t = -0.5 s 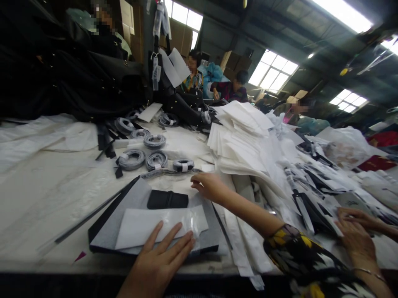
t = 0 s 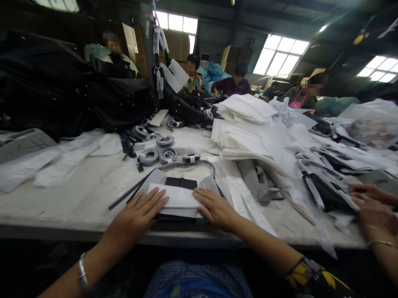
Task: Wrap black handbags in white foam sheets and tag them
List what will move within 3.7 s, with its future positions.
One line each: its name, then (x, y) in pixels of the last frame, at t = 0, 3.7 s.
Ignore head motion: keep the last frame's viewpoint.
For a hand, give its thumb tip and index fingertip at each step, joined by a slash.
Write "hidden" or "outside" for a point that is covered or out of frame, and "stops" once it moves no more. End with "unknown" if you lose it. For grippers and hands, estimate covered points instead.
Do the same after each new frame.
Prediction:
black handbag with white foam sheets: (175, 195) (183, 198)
left hand: (156, 212)/(173, 200) (162, 224)/(181, 211)
right hand: (197, 207)/(192, 193) (263, 211)/(262, 212)

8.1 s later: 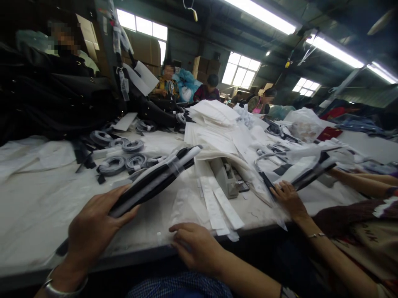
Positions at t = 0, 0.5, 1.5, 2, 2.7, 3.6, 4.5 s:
black handbag with white foam sheets: (149, 182) (142, 173) (145, 174) (145, 175) (147, 177) (148, 177) hidden
left hand: (135, 201)/(128, 185) (128, 193)/(121, 177) (130, 195)/(123, 178) stops

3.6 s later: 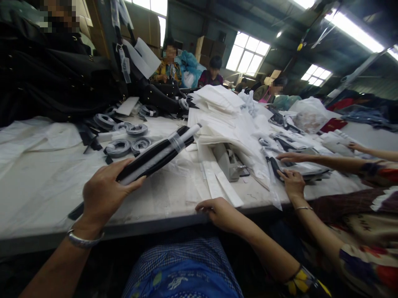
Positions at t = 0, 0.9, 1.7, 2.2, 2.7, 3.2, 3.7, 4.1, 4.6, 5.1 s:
black handbag with white foam sheets: (155, 156) hidden (143, 147) (140, 148) (140, 148) (140, 149) (136, 152) (139, 152) (142, 153) (147, 155)
translucent wrapping strip: hidden hidden hidden hidden hidden hidden hidden (167, 167) (180, 184) (180, 209)
right hand: (209, 213)/(195, 210) outside/(230, 295) (177, 177)/(177, 171) (175, 139)/(173, 140) (188, 168)/(185, 155) (186, 168)/(182, 163) (189, 154)/(185, 154) (185, 141)/(185, 129) (183, 190)/(178, 187) (177, 217)/(170, 193)

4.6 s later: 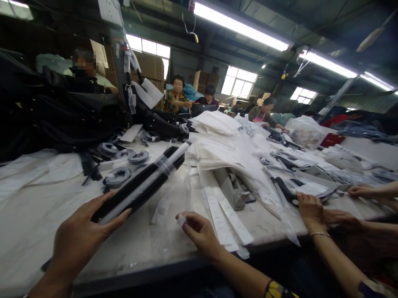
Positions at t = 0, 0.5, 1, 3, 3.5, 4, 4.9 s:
black handbag with white foam sheets: (142, 185) (147, 188) (151, 192) (193, 232) (192, 230) (194, 229) (195, 230)
translucent wrapping strip: (181, 219) (182, 253) (154, 213) hidden (188, 198) (190, 198) (184, 187)
left hand: (126, 206)/(115, 192) (131, 209)/(122, 192) (133, 217)/(124, 197) (169, 267)/(186, 255) (169, 265)/(185, 251) (168, 264)/(185, 250) (170, 264)/(186, 248)
right hand: (185, 227)/(179, 223) (178, 265)/(170, 231) (155, 223)/(151, 207) unknown

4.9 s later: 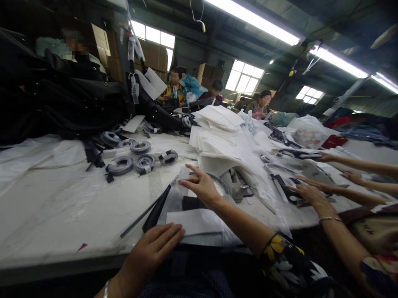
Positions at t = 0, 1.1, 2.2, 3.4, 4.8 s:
black handbag with white foam sheets: (194, 217) (202, 215) (202, 214) (205, 217) (200, 211)
translucent wrapping strip: (185, 177) (171, 244) (176, 255) hidden (161, 274)
left hand: (170, 244)/(185, 232) (174, 242)/(179, 229) (171, 242)/(181, 231) (170, 246)/(183, 233) (167, 237)/(181, 226)
right hand: (180, 181)/(185, 165) (193, 268)/(185, 278) (192, 255)/(183, 240) (189, 268)/(176, 267) outside

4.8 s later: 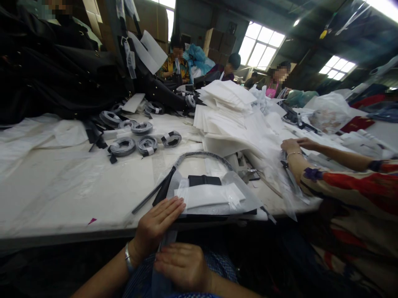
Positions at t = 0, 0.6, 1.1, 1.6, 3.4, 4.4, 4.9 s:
translucent wrapping strip: (165, 248) (183, 211) (182, 201) (181, 193) (182, 192) (176, 197) (180, 194)
left hand: (171, 216)/(184, 207) (172, 219)/(180, 212) (167, 220)/(178, 212) (166, 225)/(185, 211) (169, 223)/(185, 211) (168, 222)/(186, 207) (166, 220)/(185, 210)
right hand: (160, 273)/(157, 268) (191, 208)/(175, 207) (179, 195)/(184, 194) (185, 184)/(188, 178) (262, 181)/(261, 183) (178, 195)/(181, 186) (185, 173)/(190, 169)

